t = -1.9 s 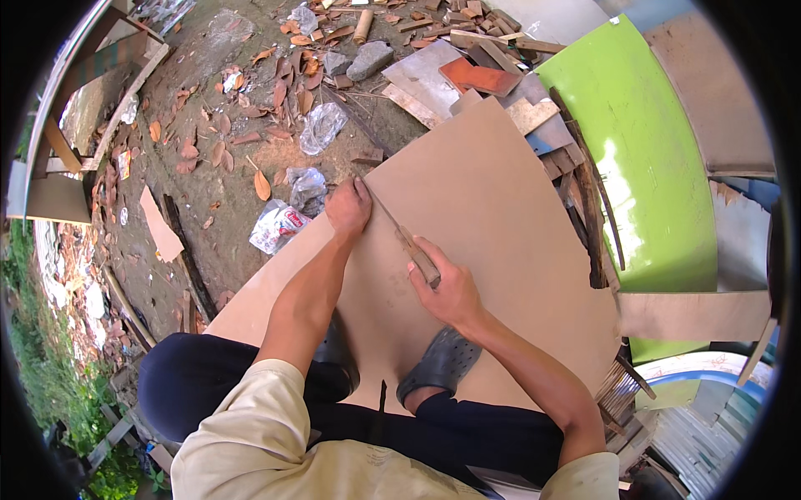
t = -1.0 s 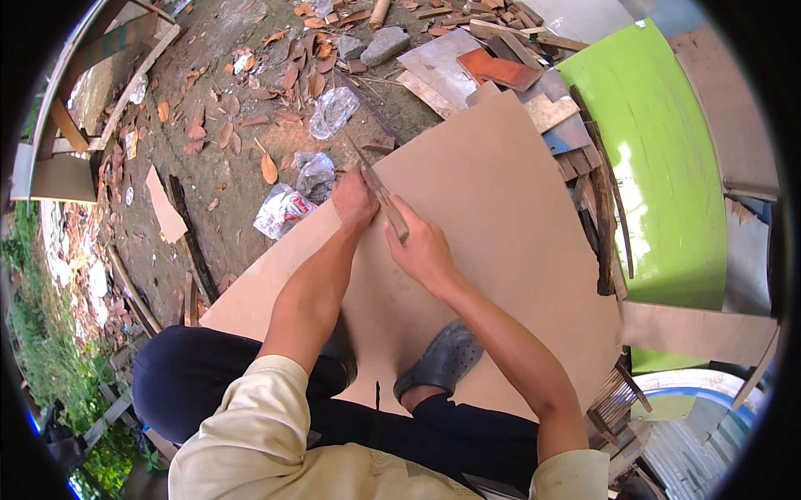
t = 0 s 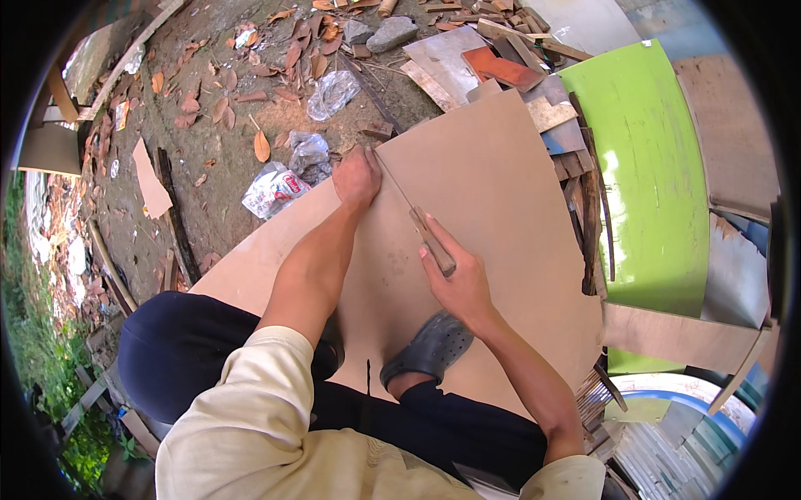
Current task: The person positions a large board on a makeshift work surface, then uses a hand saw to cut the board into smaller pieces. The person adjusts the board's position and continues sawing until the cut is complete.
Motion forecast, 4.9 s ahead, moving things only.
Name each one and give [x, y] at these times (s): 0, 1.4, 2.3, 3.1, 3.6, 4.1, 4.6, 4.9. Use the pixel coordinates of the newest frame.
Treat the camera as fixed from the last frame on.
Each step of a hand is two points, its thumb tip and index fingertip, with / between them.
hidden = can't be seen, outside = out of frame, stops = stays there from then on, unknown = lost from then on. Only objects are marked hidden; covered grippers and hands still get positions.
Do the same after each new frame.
hand saw with wooden handle: [417, 217] [417, 224] [417, 220] [420, 228] [401, 200] [405, 200] [415, 210] [427, 215]
right hand: [424, 251]/[429, 216] [428, 259]/[426, 217] [431, 268]/[432, 227] [437, 260]/[434, 211] [416, 239]/[412, 202] [422, 237]/[418, 195] [436, 254]/[433, 209] [451, 259]/[447, 218]

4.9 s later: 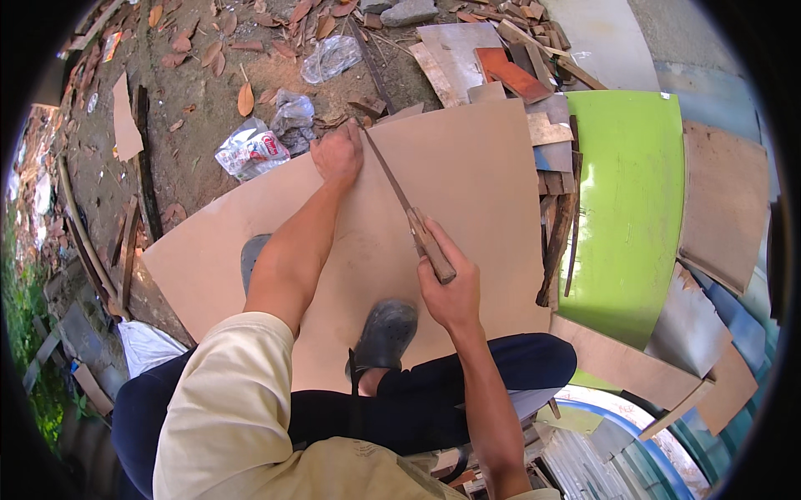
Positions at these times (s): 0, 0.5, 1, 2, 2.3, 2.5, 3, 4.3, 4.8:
hand saw with wooden handle: [411, 214] [399, 211] [392, 213] [391, 175] [402, 215] [405, 202] [398, 213] [410, 223] [415, 237]
right hand: [426, 262]/[429, 221] [409, 250]/[412, 208] [400, 262]/[404, 220] [397, 211]/[401, 175] [413, 266]/[418, 220] [422, 244]/[425, 199] [408, 253]/[412, 211] [419, 271]/[428, 223] [429, 289]/[434, 243]

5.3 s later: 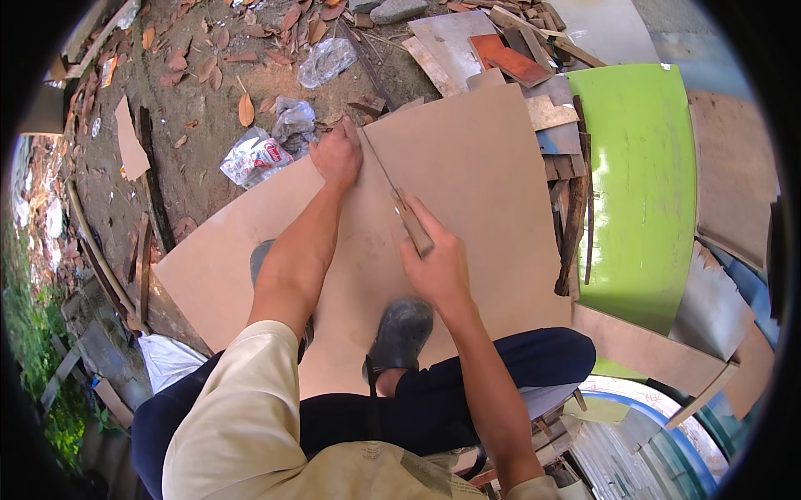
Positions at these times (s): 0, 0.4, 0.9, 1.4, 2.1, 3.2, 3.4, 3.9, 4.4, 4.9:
hand saw with wooden handle: [398, 199] [389, 166] [443, 220] [392, 186] [435, 261] [396, 186] [399, 212] [401, 215] [410, 223] [409, 230]
right hand: [411, 240]/[415, 197] [402, 211]/[405, 175] [466, 278]/[465, 228] [410, 230]/[411, 189] [450, 305]/[450, 259] [409, 238]/[414, 200] [406, 250]/[413, 211] [410, 251]/[413, 209] [417, 265]/[423, 220] [418, 273]/[420, 230]

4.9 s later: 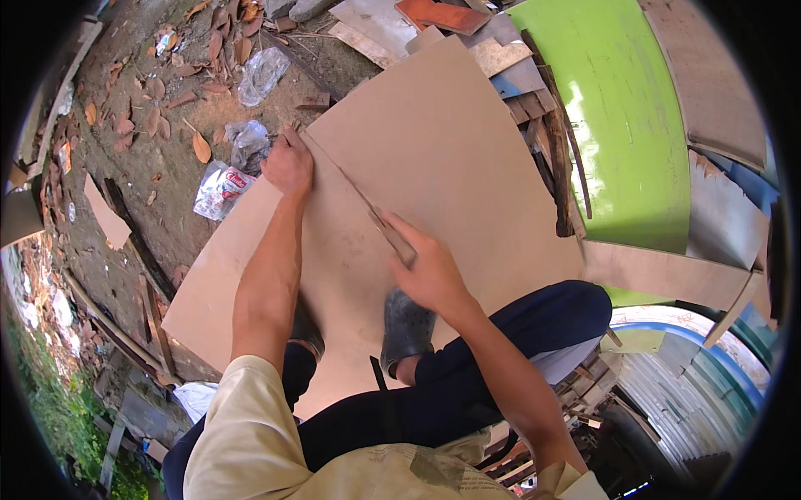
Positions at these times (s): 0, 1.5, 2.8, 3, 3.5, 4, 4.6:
hand saw with wooden handle: [378, 219] [390, 229] [413, 253] [411, 258] [428, 269] [422, 266] [435, 278]
left hand: [290, 127]/[292, 143] [287, 124]/[288, 139] [285, 119]/[282, 135] [280, 119]/[279, 135] [281, 119]/[278, 134] [283, 120]/[282, 136] [290, 122]/[286, 137]
right hand: [399, 261]/[389, 216] [402, 266]/[396, 226] [423, 290]/[417, 248] [419, 296]/[412, 255] [436, 300]/[433, 260] [430, 297]/[425, 260] [441, 319]/[437, 278]

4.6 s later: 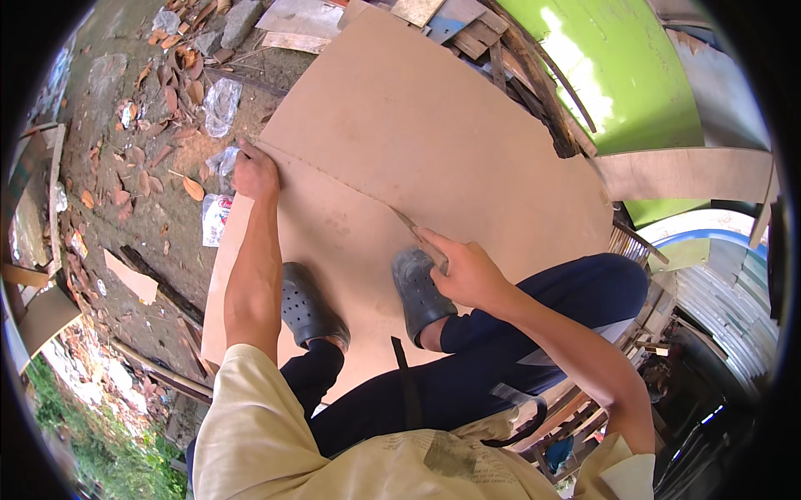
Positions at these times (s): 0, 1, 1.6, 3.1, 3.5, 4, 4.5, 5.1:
hand saw with wooden handle: [418, 234] [412, 228] [415, 234] [464, 268] [455, 259] [502, 292] [458, 265] [447, 252]
right hand: [435, 274]/[422, 233] [419, 253]/[410, 215] [427, 260]/[414, 224] [495, 299]/[474, 266] [476, 282]/[458, 249] [534, 322]/[518, 290] [484, 295]/[466, 259] [470, 276]/[454, 244]

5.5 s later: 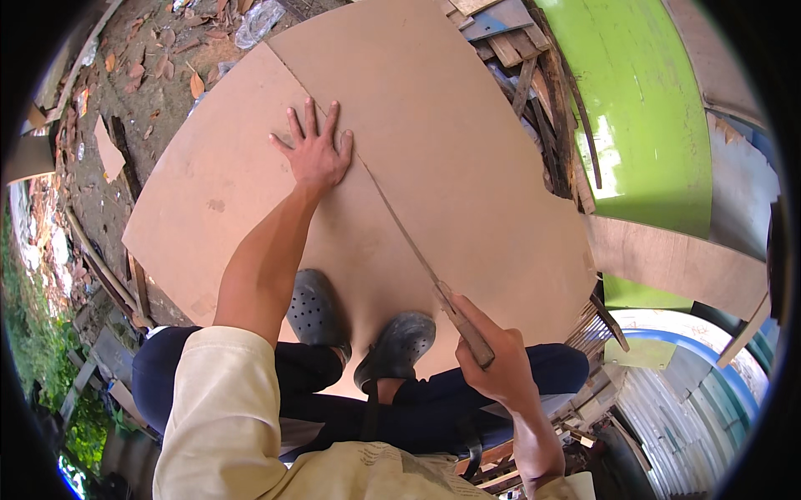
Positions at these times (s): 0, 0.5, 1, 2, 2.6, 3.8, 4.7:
hand saw with wooden handle: [437, 284] [419, 249] [461, 287] [413, 249] [410, 235] [439, 275] [438, 272]
right hand: [462, 347]/[458, 292] [439, 308]/[434, 257] [491, 346]/[485, 303] [426, 304]/[425, 255] [416, 285]/[418, 231] [457, 333]/[454, 283] [446, 323]/[448, 274]

